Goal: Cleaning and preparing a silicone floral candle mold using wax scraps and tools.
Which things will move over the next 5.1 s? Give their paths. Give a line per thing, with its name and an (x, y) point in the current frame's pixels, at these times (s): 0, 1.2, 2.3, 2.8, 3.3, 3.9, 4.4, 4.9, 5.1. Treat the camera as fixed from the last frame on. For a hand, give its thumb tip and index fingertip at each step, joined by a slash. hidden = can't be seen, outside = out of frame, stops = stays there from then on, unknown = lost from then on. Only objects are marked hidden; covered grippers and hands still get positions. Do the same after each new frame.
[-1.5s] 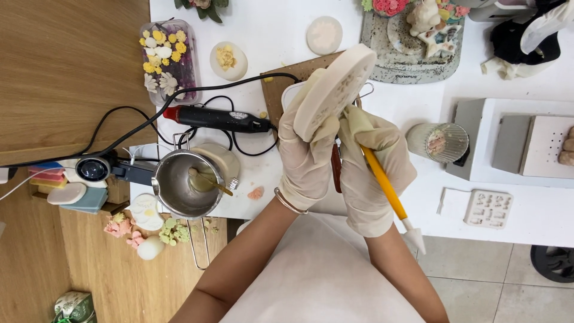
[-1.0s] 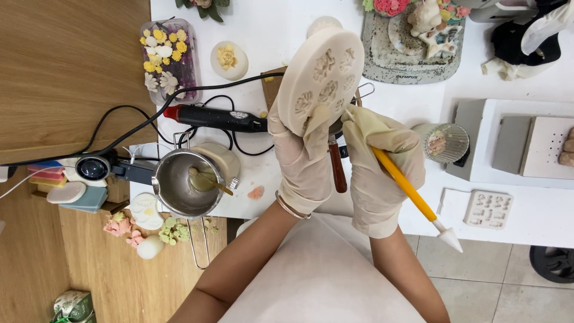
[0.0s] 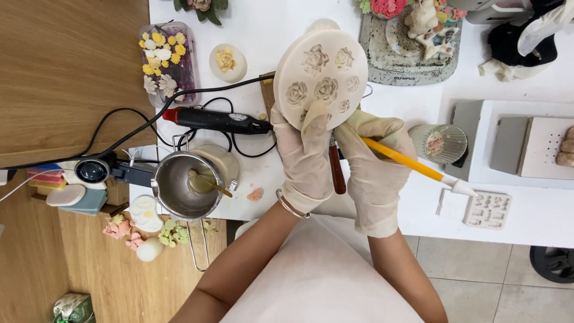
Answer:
round white silicone flower mold: (321, 79) (361, 107) (334, 65) (339, 71) (343, 82) (336, 69) (349, 73) (351, 75) (355, 77)
orange sculpting tool with white tips: (405, 161) (421, 166) (434, 177) (399, 180) (424, 155) (388, 191) (432, 178) (427, 177) (421, 183)
left hand: (319, 114)/(298, 93) (333, 135)/(333, 103) (313, 102)/(303, 70) (321, 104)/(314, 80) (321, 102)/(317, 76) (312, 97)/(311, 73) (347, 121)/(331, 84) (328, 104)/(324, 80) (328, 108)/(319, 78)
right hand: (341, 129)/(359, 140) (341, 142)/(359, 140) (359, 135)/(384, 134) (349, 122)/(366, 127) (352, 124)/(366, 120) (345, 138)/(358, 146) (359, 127)/(381, 132) (353, 126)/(379, 128) (353, 126)/(372, 128)

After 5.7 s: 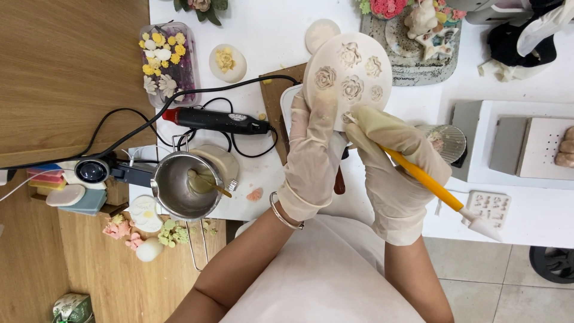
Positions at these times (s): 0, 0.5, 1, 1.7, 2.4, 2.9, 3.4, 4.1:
round white silicone flower mold: (348, 82) (349, 84) (351, 86) (339, 74) (352, 76) (337, 80) (333, 76) (339, 80)
orange sculpting tool with white tips: (423, 178) (424, 175) (422, 177) (421, 191) (414, 194) (387, 190) (430, 169) (404, 197)
left hand: (320, 105)/(322, 79) (323, 105)/(328, 80) (325, 106)/(328, 82) (342, 113)/(323, 79) (340, 122)/(329, 91) (318, 114)/(316, 87) (326, 109)/(310, 84) (329, 117)/(322, 93)
right hand: (349, 129)/(372, 127) (353, 128)/(373, 131) (350, 126)/(365, 128) (345, 152)/(362, 150) (350, 131)/(367, 131) (341, 126)/(350, 117) (379, 122)/(394, 139) (345, 132)/(360, 132)

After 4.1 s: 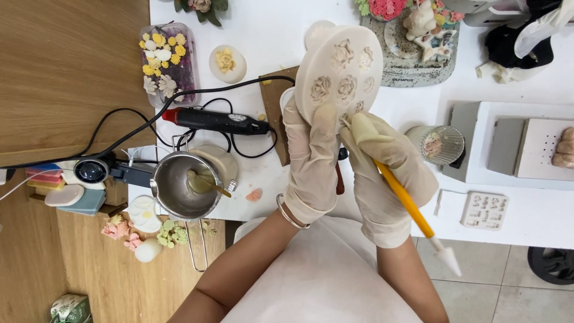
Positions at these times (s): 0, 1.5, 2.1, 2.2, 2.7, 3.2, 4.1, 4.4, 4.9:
round white silicone flower mold: (339, 80) (343, 82) (347, 86) (347, 85) (342, 86) (344, 86) (335, 70) (342, 71) (351, 81)
orange sculpting tool with white tips: (403, 196) (413, 183) (398, 196) (392, 198) (401, 196) (371, 208) (393, 205) (426, 188) (417, 175)
left hand: (329, 117)/(322, 93) (338, 115)/(328, 89) (309, 114)/(323, 89) (318, 117)/(323, 93) (313, 120)/(320, 94) (325, 123)/(336, 89) (297, 96)/(311, 87) (297, 106)/(306, 79) (321, 116)/(318, 85)
right hand: (344, 131)/(359, 131) (345, 137)/(362, 143) (338, 139)/(356, 143) (337, 138)/(353, 139) (341, 136)/(358, 142) (331, 136)/(342, 148) (338, 141)/(353, 150) (348, 139)/(376, 138) (341, 137)/(361, 139)

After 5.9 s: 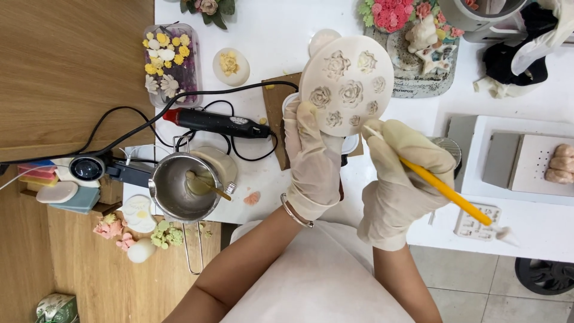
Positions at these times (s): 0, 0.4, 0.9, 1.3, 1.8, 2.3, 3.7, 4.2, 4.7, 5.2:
round white silicone flower mold: (346, 86) (357, 81) (365, 80) (374, 92) (374, 97) (384, 104) (366, 99) (366, 96) (375, 92) (378, 97)
orange sculpting tool with white tips: (442, 187) (391, 158) (416, 205) (415, 195) (394, 209) (435, 201) (402, 202) (432, 189) (498, 179) (431, 216)
left hand: (314, 113)/(316, 98) (313, 114)/(322, 95) (310, 106)/(321, 88) (313, 110)/(325, 88) (320, 118)/(336, 103) (327, 119)/(341, 96) (333, 122)/(338, 107) (319, 116)/(334, 104) (325, 112)/(341, 103) (332, 129)/(337, 98)
right hand: (375, 140)/(401, 153) (352, 156)/(361, 154) (349, 142)/(366, 135) (342, 140)/(362, 131) (350, 138)/(364, 127) (352, 151)/(376, 149) (345, 138)/(362, 134) (357, 139)/(379, 146) (427, 142)/(450, 153) (356, 146)/(375, 156)

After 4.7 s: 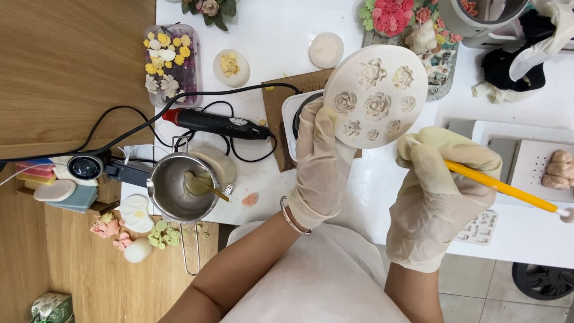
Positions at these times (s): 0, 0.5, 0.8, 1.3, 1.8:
round white silicone flower mold: (375, 96) (377, 100) (374, 101) (367, 101) (362, 92)
orange sculpting tool with white tips: (495, 184) (429, 220) (421, 213) (388, 219) (488, 189)
left hand: (324, 115)/(341, 106) (331, 132)/(337, 101) (330, 128)/(336, 102) (332, 134)/(335, 106) (313, 110)/(333, 101)
right hand: (425, 146)/(448, 158) (355, 149)/(374, 159) (351, 146)/(374, 146) (344, 142)/(352, 145) (420, 139)/(448, 149)

